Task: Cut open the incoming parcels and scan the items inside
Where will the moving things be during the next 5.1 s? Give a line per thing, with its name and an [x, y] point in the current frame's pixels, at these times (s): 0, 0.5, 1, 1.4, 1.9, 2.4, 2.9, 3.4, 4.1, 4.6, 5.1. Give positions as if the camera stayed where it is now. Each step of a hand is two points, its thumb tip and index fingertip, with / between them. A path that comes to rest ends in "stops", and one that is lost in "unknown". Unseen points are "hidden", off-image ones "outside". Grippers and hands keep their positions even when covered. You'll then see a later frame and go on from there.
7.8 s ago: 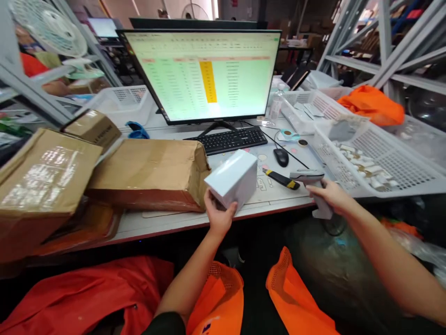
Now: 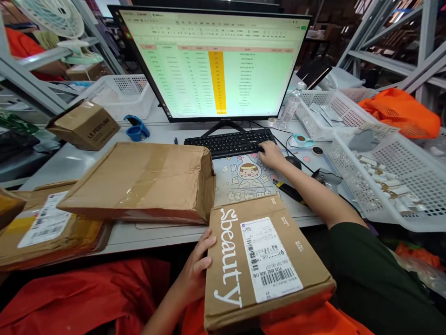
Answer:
black and yellow utility knife: [288, 191] [288, 191] [310, 211] [349, 245] [334, 232] [360, 209] [315, 237] [359, 228] [342, 188] [333, 250] [325, 241]
brown Sbeauty cardboard parcel: hidden [266, 258] [290, 205] [275, 190] [275, 187] [272, 193] [276, 190] [277, 194] [274, 199] [272, 211] [277, 216]
right hand: [260, 152]/[259, 146] [259, 155]/[262, 147] [312, 186]/[313, 179] [343, 248]/[339, 224] [329, 238]/[320, 212] [356, 215]/[350, 197] [310, 243]/[306, 219] [353, 234]/[353, 214] [344, 172]/[319, 177] [334, 265]/[322, 239] [333, 244]/[325, 221]

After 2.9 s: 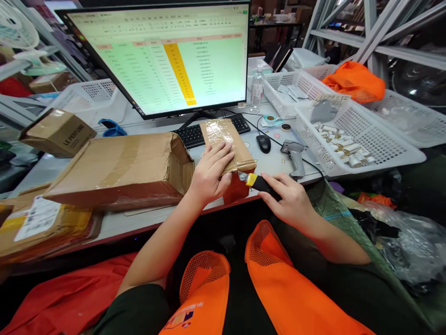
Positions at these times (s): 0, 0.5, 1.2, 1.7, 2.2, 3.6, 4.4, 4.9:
black and yellow utility knife: [260, 183] [295, 172] [279, 143] [276, 192] [270, 187] [287, 174] [239, 164] [310, 175]
brown Sbeauty cardboard parcel: [227, 154] [229, 157] [231, 164] [224, 169] [224, 169] [221, 176] [229, 170] [231, 178]
left hand: [229, 172]/[237, 152] [232, 172]/[240, 159] [199, 157]/[201, 154] [249, 186]/[235, 163] [244, 189]/[231, 170] [232, 193]/[222, 176] [248, 179]/[233, 169] [243, 178]/[231, 176]
right hand: [260, 191]/[257, 174] [294, 178]/[295, 164] [282, 132]/[270, 142] [277, 202]/[269, 186] [278, 189]/[274, 174] [285, 178]/[279, 164] [242, 171]/[253, 171] [305, 169]/[313, 172]

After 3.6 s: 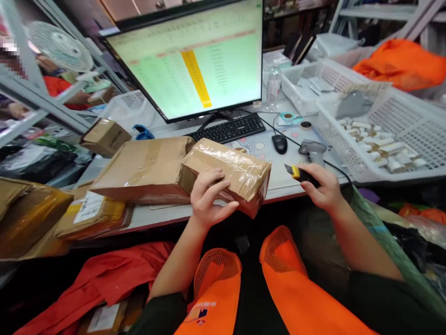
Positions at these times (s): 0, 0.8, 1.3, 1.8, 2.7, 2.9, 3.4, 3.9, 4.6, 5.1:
black and yellow utility knife: [301, 174] [248, 162] [334, 175] hidden hidden hidden hidden hidden hidden hidden
brown Sbeauty cardboard parcel: [226, 175] [237, 169] [237, 178] [250, 176] [243, 171] [238, 174] [242, 172] [238, 166] [234, 176] [243, 190]
left hand: [238, 193]/[228, 175] [256, 179]/[241, 168] [249, 178]/[238, 175] [255, 150]/[269, 140] [254, 143]/[263, 138] [266, 156]/[266, 138] [257, 147]/[253, 150] [260, 121]/[249, 137] [212, 190]/[197, 197] [199, 201]/[184, 217]
right hand: [299, 178]/[293, 163] [247, 171]/[261, 171] [324, 169]/[336, 173] [287, 144]/[280, 137] [279, 161]/[286, 137] [278, 168]/[285, 141] [278, 167]/[283, 140] [271, 170]/[273, 156] [266, 188]/[264, 193] [289, 187]/[272, 173]

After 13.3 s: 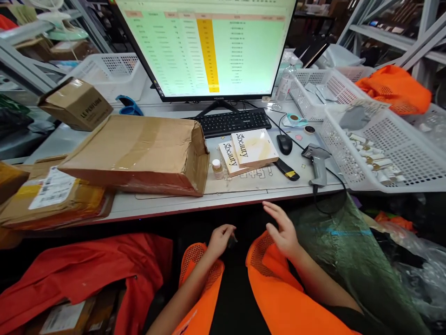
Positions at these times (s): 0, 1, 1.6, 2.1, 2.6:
grey barcode scanner: [317, 162] [318, 159] [309, 184] hidden hidden
small bottle with white cap: [217, 168] [217, 168] [218, 171] [228, 172] [225, 186]
left hand: [232, 227]/[234, 231] [229, 214]/[235, 212] [229, 169]/[219, 165] [238, 175]/[228, 170] [229, 189]/[227, 179]
right hand: [268, 224]/[262, 208] [318, 171]/[327, 168] [298, 195]/[299, 186] unknown

